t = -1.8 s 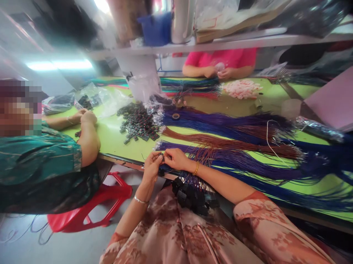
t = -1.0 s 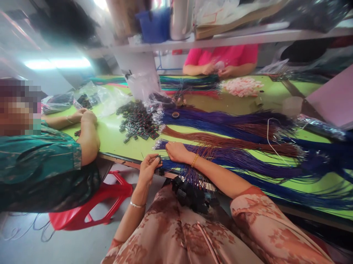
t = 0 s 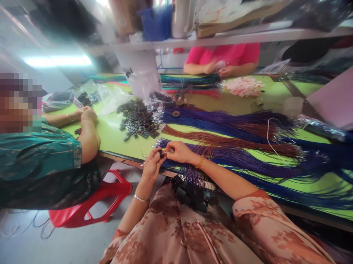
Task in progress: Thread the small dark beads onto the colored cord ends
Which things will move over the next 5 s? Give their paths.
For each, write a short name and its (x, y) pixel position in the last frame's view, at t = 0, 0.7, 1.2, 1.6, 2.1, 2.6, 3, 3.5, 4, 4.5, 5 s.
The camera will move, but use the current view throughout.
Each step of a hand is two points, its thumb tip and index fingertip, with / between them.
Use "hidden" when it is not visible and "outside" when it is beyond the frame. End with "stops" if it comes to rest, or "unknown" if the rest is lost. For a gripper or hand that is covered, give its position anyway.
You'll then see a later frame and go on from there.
small black connector bead: (161, 153) (162, 154) (163, 155) (171, 162) (164, 152) (165, 149) (166, 150) (167, 151) hidden hidden hidden
thin purple cord: hidden hidden hidden hidden (162, 131) (168, 143) (170, 146) (169, 150) hidden hidden hidden
left hand: (161, 152)/(160, 149) (162, 153)/(159, 151) (164, 154)/(160, 152) (172, 159)/(170, 158) (165, 151)/(164, 149) (164, 148)/(163, 146) (165, 149)/(164, 145) (166, 150)/(165, 147) (194, 177)/(197, 170) (165, 158)/(168, 152) (131, 143)/(131, 143)
right hand: (167, 153)/(168, 154) (167, 154)/(167, 155) (167, 155)/(167, 157) (165, 135)/(164, 137) (164, 129)/(163, 129) (168, 145)/(169, 146) (170, 149)/(171, 149) (170, 151)/(170, 152) (169, 147)/(171, 150) (169, 154)/(169, 153) (166, 147)/(165, 148)

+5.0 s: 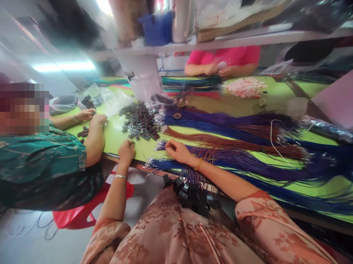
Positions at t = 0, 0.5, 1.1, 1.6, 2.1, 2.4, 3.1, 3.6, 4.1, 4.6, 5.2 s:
small black connector bead: hidden (157, 150) (162, 151) (164, 153) (160, 160) (161, 160) (162, 158) (163, 151) stops
thin blue cord: hidden (166, 149) (167, 151) (167, 153) (169, 163) (169, 164) (170, 162) hidden hidden hidden hidden
thin brown cord: hidden hidden hidden hidden hidden hidden (173, 138) (166, 142) (168, 151) (168, 153) hidden
left hand: (133, 145)/(133, 145) (157, 152)/(156, 146) (162, 153)/(161, 147) (165, 154)/(162, 150) (162, 161)/(159, 157) (162, 162)/(160, 158) (163, 159)/(161, 154) (164, 154)/(161, 150) (164, 153)/(163, 148) (166, 154)/(164, 150) (164, 151)/(162, 148)
right hand: (167, 150)/(167, 150) (167, 151)/(168, 152) (169, 152)/(169, 154) (167, 154)/(168, 156) (171, 150)/(170, 151) (174, 146)/(173, 147) (174, 141)/(174, 142) (165, 145)/(165, 146) (170, 155)/(170, 155) (169, 155)/(169, 155) (167, 137)/(166, 138)

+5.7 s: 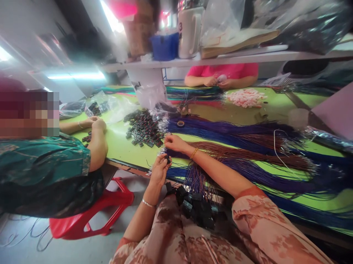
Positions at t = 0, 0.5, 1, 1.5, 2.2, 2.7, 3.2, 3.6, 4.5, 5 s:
small black connector bead: (168, 159) (168, 159) (169, 159) (170, 160) (169, 160) (174, 173) hidden hidden hidden hidden
thin purple cord: (166, 141) (172, 156) (172, 157) (173, 159) (173, 157) hidden hidden hidden hidden hidden
left hand: (168, 159)/(166, 155) (168, 158)/(166, 155) (169, 160)/(167, 156) (171, 161)/(169, 156) (171, 161)/(168, 156) (180, 174)/(182, 168) (179, 170)/(183, 164) (152, 147)/(153, 145) (165, 159)/(162, 152) (166, 160)/(164, 155)
right hand: (167, 144)/(166, 146) (172, 157)/(175, 160) (173, 158)/(174, 160) (175, 160)/(174, 162) (175, 160)/(174, 162) (175, 160)/(175, 162) (174, 159)/(173, 160) (172, 159)/(171, 159) (172, 158)/(173, 161) (172, 160)/(173, 162)

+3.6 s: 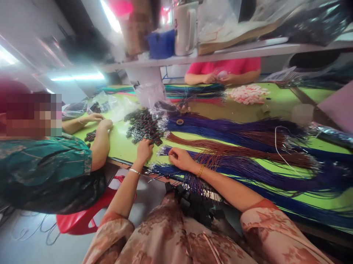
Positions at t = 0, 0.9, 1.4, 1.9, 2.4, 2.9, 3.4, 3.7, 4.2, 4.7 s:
small black connector bead: hidden (164, 155) (165, 158) (164, 158) (166, 159) stops
thin blue cord: hidden (170, 155) (169, 156) (169, 157) (169, 160) (175, 167) hidden hidden hidden hidden
thin brown cord: hidden hidden hidden hidden hidden hidden (173, 142) (169, 138) (172, 154) (173, 158)
left hand: (152, 145)/(152, 144) (163, 157)/(160, 151) (165, 159)/(163, 153) (166, 160)/(164, 154) (168, 162)/(164, 157) (167, 160)/(165, 154) stops
right hand: (171, 157)/(170, 158) (171, 157)/(171, 159) (170, 159)/(172, 160) (170, 160)/(171, 161) (169, 163)/(169, 164) (177, 149)/(176, 150) (174, 146)/(174, 147) (170, 143)/(171, 144) (173, 155)/(174, 158) (174, 159)/(175, 161)

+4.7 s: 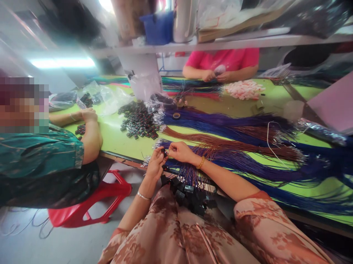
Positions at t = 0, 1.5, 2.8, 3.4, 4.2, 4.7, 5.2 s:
thin purple cord: hidden (163, 131) (169, 153) (170, 149) hidden hidden hidden
left hand: (164, 154)/(162, 148) (167, 154)/(165, 149) (167, 154)/(166, 149) (168, 158)/(167, 153) (155, 147)/(158, 142) (136, 144)/(138, 142) (148, 144)/(148, 140)
right hand: (170, 152)/(171, 154) (163, 133)/(163, 135) (170, 153)/(169, 154) (170, 149)/(170, 152) (167, 155)/(167, 152) (168, 158)/(168, 159) (167, 155)/(168, 156)

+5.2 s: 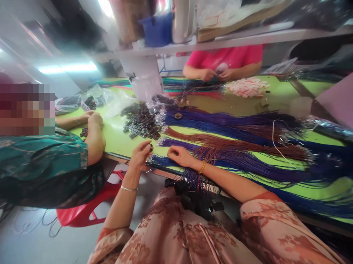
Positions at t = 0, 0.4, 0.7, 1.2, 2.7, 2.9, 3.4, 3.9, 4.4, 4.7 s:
small black connector bead: (151, 147) (163, 155) (164, 156) (166, 156) (167, 153) stops
thin brown cord: hidden hidden hidden hidden (169, 145) (172, 150) (171, 152) (171, 153) hidden hidden
left hand: (150, 146)/(150, 141) (163, 154)/(163, 149) (163, 155)/(164, 150) (166, 156)/(164, 152) (167, 151)/(166, 148) stops
right hand: (169, 156)/(170, 157) (171, 156)/(171, 159) (170, 156)/(173, 160) (169, 158)/(171, 161) (169, 146)/(169, 147) (173, 152)/(172, 152) (171, 154)/(171, 155) (171, 154)/(172, 155) (169, 136)/(169, 137) (167, 136)/(168, 135)

